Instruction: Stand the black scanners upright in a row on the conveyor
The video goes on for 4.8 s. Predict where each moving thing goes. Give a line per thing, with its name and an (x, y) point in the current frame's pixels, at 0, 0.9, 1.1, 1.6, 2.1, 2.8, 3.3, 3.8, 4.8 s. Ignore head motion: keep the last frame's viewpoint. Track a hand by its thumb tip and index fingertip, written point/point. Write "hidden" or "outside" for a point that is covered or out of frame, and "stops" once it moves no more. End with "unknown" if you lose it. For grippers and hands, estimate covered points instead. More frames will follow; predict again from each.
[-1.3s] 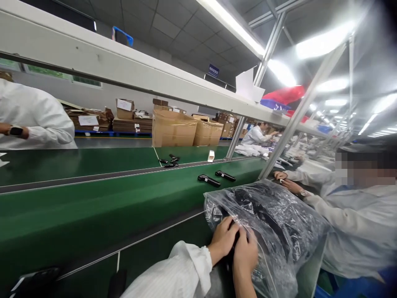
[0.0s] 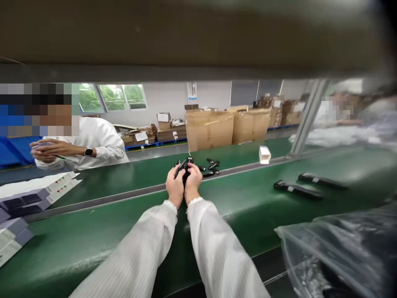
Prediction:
handful of black plastic covers: (185, 170) (191, 171) (192, 173) (193, 173) (193, 169) (186, 175) stops
left hand: (180, 170)/(180, 165) (191, 163)/(190, 161) (193, 162)/(188, 157) (192, 183)/(194, 178) (194, 174)/(193, 170) outside outside unknown
right hand: (189, 169)/(185, 162) (196, 162)/(196, 158) (198, 162)/(198, 157) (204, 174)/(203, 174) (204, 173)/(199, 173) outside/(271, 267) outside outside outside

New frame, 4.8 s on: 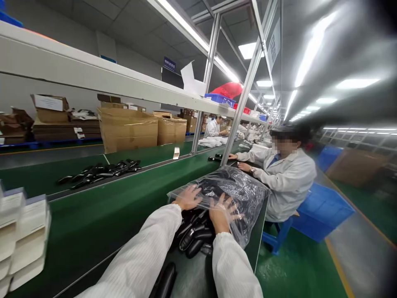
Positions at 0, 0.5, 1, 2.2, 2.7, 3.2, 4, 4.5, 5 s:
heap of black plastic covers: (195, 230) (185, 247) (156, 286) outside outside outside outside outside outside
bunch of black plastic covers: hidden hidden hidden hidden hidden (149, 254) (201, 229) (177, 238) (151, 254)
left hand: (203, 198)/(202, 189) (199, 205)/(199, 194) (166, 240)/(172, 230) unknown
right hand: (214, 199)/(224, 193) (207, 208)/(211, 201) (188, 218)/(191, 208) (92, 294)/(83, 278) outside outside (221, 208)/(224, 204) (196, 197)/(200, 198) unknown

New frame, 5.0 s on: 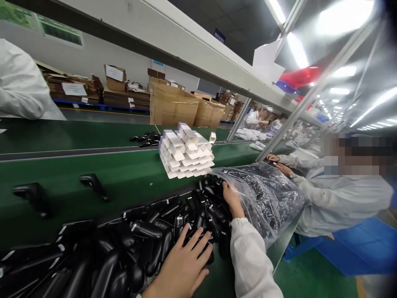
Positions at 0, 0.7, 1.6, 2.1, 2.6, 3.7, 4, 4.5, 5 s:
bunch of black plastic covers: (209, 205) (186, 210) stops
black handheld scanner: hidden (101, 187) (99, 181) (36, 202) stops
black handheld scanner: hidden (12, 200) (12, 200) (12, 200) (60, 189) (46, 200) stops
black handheld scanner: hidden outside outside outside outside (49, 198) (72, 190) outside outside
black handheld scanner: hidden outside outside outside outside outside outside outside (40, 200)
black plastic cover: hidden (160, 200) (125, 183) (131, 179) hidden hidden hidden hidden hidden
black plastic cover: hidden (153, 225) (102, 218) (102, 217) (82, 215) (57, 219) (49, 220) (78, 205) (98, 193)
left hand: (206, 267)/(215, 247) (159, 223)/(160, 210) (104, 205)/(103, 201) (109, 206)/(105, 201) (94, 207)/(89, 201) unknown

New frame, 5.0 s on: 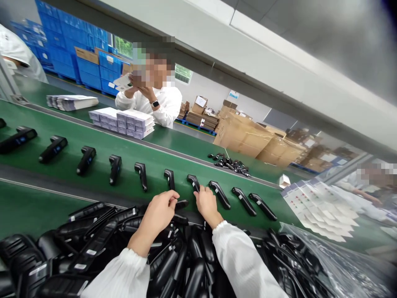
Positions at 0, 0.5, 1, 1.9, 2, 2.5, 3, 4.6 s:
black handheld scanner: (195, 185) (288, 245) stops
black handheld scanner: (169, 180) (176, 186) (183, 185) (314, 235) stops
black handheld scanner: (141, 175) (141, 175) (141, 175) (172, 188) (173, 187) (182, 187) (294, 233) (294, 233)
black handheld scanner: (115, 169) (115, 169) (115, 169) (115, 169) (115, 169) (115, 169) (167, 191) (268, 223)
black handheld scanner: (86, 159) (86, 159) (86, 159) (86, 159) (86, 159) (86, 159) (86, 159) (166, 197)
black plastic cover: (180, 204) (183, 195) (189, 189) hidden hidden hidden hidden hidden
black plastic cover: hidden hidden (178, 201) (182, 196) (183, 195) (189, 191) hidden hidden
left hand: (175, 202)/(180, 201) (180, 213)/(181, 208) (180, 202)/(179, 207) (178, 226)/(184, 216) (177, 224)/(184, 221) (166, 197)/(171, 195) (139, 192)/(138, 184) (56, 291)/(75, 267)
right hand: (198, 194)/(200, 188) (183, 197)/(182, 190) (190, 195)/(191, 188) (182, 194)/(181, 192) (182, 194)/(180, 191) (187, 191)/(186, 180) (178, 197)/(176, 191) (186, 198)/(184, 195)

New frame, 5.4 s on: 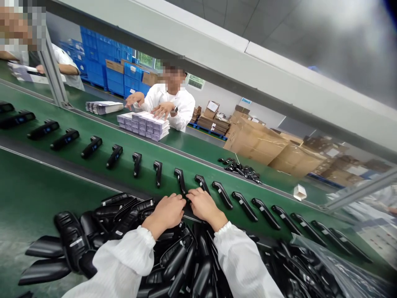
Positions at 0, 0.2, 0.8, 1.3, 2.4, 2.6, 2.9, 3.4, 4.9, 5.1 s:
black handheld scanner: (181, 180) (291, 227) stops
black handheld scanner: (158, 173) (158, 173) (158, 173) (201, 185) (268, 218) stops
black handheld scanner: (136, 164) (136, 164) (136, 164) (136, 164) (196, 185) (197, 184) (251, 213) stops
black handheld scanner: (114, 156) (114, 156) (114, 156) (114, 156) (114, 156) (114, 156) (114, 156) (192, 182) (229, 204) (229, 204)
black handheld scanner: (91, 147) (91, 147) (91, 147) (91, 147) (91, 147) (91, 147) (91, 147) (91, 147) (192, 182) (193, 182)
black plastic cover: (184, 203) (177, 210) (181, 195) (182, 198) (182, 202) (179, 197) (183, 197) (195, 187) hidden hidden
left hand: (182, 211)/(185, 209) (173, 206)/(179, 209) (181, 200)/(186, 190) (190, 198)/(186, 204) (183, 202)/(184, 203) (180, 194)/(183, 193) (181, 195)/(186, 193) (183, 210)/(181, 215) (174, 231)/(178, 225) (176, 217)/(179, 219)
right hand: (194, 202)/(187, 197) (198, 200)/(191, 197) (216, 209)/(210, 201) (204, 198)/(205, 190) (201, 198)/(202, 189) (202, 197)/(203, 188) (185, 203)/(181, 194) (194, 191)/(196, 185) (197, 192)/(198, 190) (194, 194)/(193, 185)

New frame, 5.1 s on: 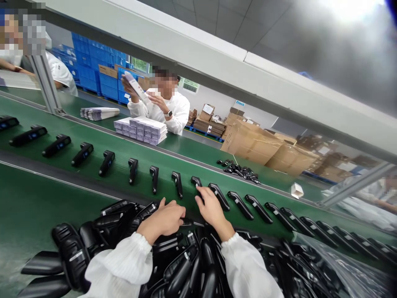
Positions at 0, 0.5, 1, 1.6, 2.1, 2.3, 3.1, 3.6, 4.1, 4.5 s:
black handheld scanner: (197, 185) (219, 200) stops
black handheld scanner: (177, 184) (185, 185) (190, 182) (201, 191) stops
black handheld scanner: (154, 179) (154, 179) (154, 179) (180, 187) (188, 185) (191, 186) (185, 186) (205, 190) stops
black handheld scanner: (133, 171) (133, 171) (133, 171) (133, 171) (133, 171) (133, 171) (133, 171) (133, 171) (180, 182) (185, 182)
black plastic cover: hidden (168, 219) (179, 207) (184, 196) hidden hidden hidden hidden hidden hidden
black plastic cover: hidden hidden hidden (164, 213) (163, 207) (167, 202) (189, 191) hidden hidden hidden
black plastic cover: hidden hidden hidden hidden hidden hidden (167, 204) (177, 203) (182, 188) hidden
black plastic cover: hidden hidden hidden hidden hidden hidden hidden hidden (169, 208) (172, 189)
left hand: (180, 221)/(184, 223) (178, 206)/(172, 202) (173, 199)/(176, 202) (165, 220)/(166, 209) (168, 195)/(169, 197) (172, 191)/(173, 192) (166, 197)/(170, 198) (178, 205)/(179, 203) (171, 213)/(171, 208) (171, 187)/(166, 185)
right hand: (197, 197)/(195, 188) (192, 195)/(190, 191) (196, 191)/(196, 182) (185, 194)/(185, 192) (190, 191)/(192, 184) (180, 194)/(175, 193) (190, 198)/(190, 193) (180, 204)/(176, 196) (179, 196)/(184, 183) (185, 189)/(190, 179)

